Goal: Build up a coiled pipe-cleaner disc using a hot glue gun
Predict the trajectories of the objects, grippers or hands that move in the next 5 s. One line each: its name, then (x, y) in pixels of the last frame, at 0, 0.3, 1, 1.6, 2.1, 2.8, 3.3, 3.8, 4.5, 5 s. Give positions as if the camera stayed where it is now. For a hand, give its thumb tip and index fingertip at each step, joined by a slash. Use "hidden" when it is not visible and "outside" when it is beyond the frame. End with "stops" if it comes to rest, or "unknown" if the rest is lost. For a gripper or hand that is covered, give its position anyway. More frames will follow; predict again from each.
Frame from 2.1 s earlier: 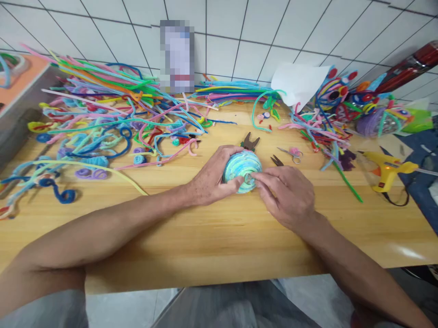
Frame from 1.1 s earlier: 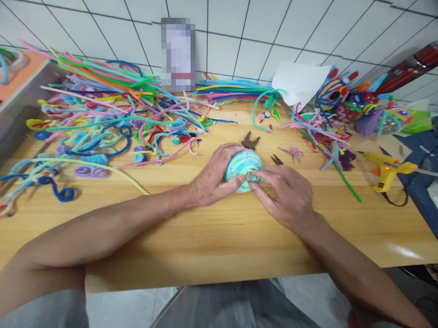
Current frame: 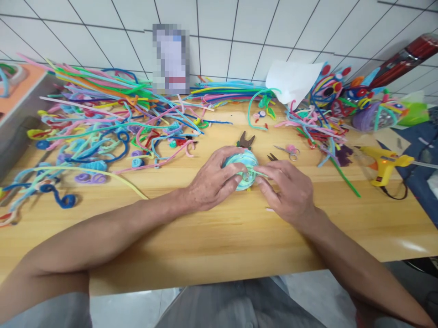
left hand: (239, 179)/(248, 173) (239, 178)/(246, 172) (239, 179)/(248, 172) (238, 179)/(246, 170) (238, 179)/(248, 170) (238, 178)/(245, 168) (240, 179)/(246, 167) (239, 179)/(243, 166) (237, 181)/(244, 167) (239, 179)/(247, 154)
right hand: (259, 177)/(253, 170) (262, 177)/(251, 171) (258, 179)/(246, 170) (252, 181)/(245, 171) (250, 181)/(245, 172) (255, 178)/(247, 173) (255, 178)/(249, 172) stops

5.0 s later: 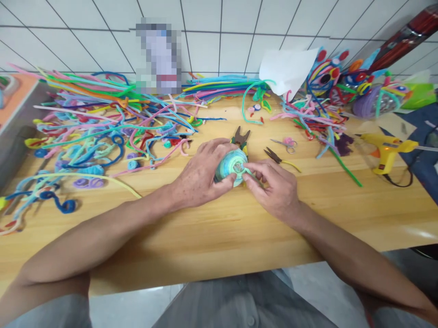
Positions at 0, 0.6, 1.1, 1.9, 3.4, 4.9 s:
blue-green coiled pipe-cleaner disc: (232, 167) (226, 172) (226, 177) (234, 175) (233, 174) (228, 170)
left hand: (234, 175)/(240, 150) (237, 170)/(231, 161) (230, 174)/(234, 161) (236, 176)/(237, 159) (238, 178)/(231, 156) (233, 168)/(230, 149)
right hand: (246, 174)/(239, 168) (247, 179)/(237, 171) (248, 179)/(240, 176) (253, 180)/(245, 180) (250, 183)/(242, 184) (257, 171)/(257, 161)

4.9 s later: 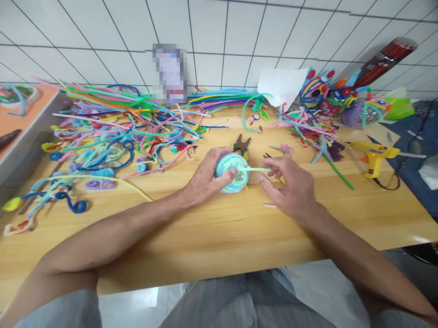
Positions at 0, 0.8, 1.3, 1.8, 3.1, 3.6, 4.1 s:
yellow hot glue gun: (374, 153) (374, 153) (373, 148) hidden (269, 188) (268, 185) (265, 189)
right hand: (258, 173)/(257, 164) (362, 170)/(377, 168) (348, 157)/(361, 162) unknown

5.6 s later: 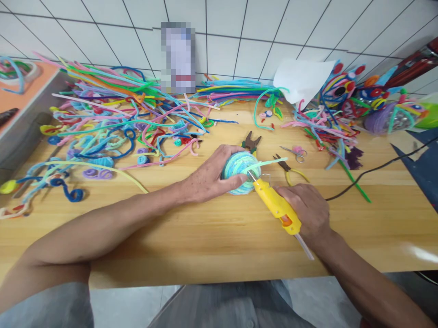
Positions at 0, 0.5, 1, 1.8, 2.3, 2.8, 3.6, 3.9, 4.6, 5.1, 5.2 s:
blue-green coiled pipe-cleaner disc: (242, 172) (242, 172) (242, 172) (239, 168) (235, 146) (234, 143) (235, 146) (234, 141) (237, 142) stops
yellow hot glue gun: (277, 205) (278, 204) (278, 205) (276, 198) (269, 166) (265, 141) (261, 113) (296, 147) (275, 169) (271, 169) (271, 169)
left hand: (248, 179)/(248, 155) (247, 178)/(247, 154) (247, 178)/(247, 154) (244, 174)/(242, 150) (240, 149)/(235, 129) (237, 145)/(233, 127) (238, 145)/(234, 130) (238, 140)/(233, 124) (241, 146)/(235, 124) (242, 148)/(240, 125) (242, 148)/(240, 125)
right hand: (281, 212)/(270, 187) (281, 210)/(272, 187) (282, 210)/(271, 185) (277, 201)/(268, 182) (271, 166)/(264, 154) unknown

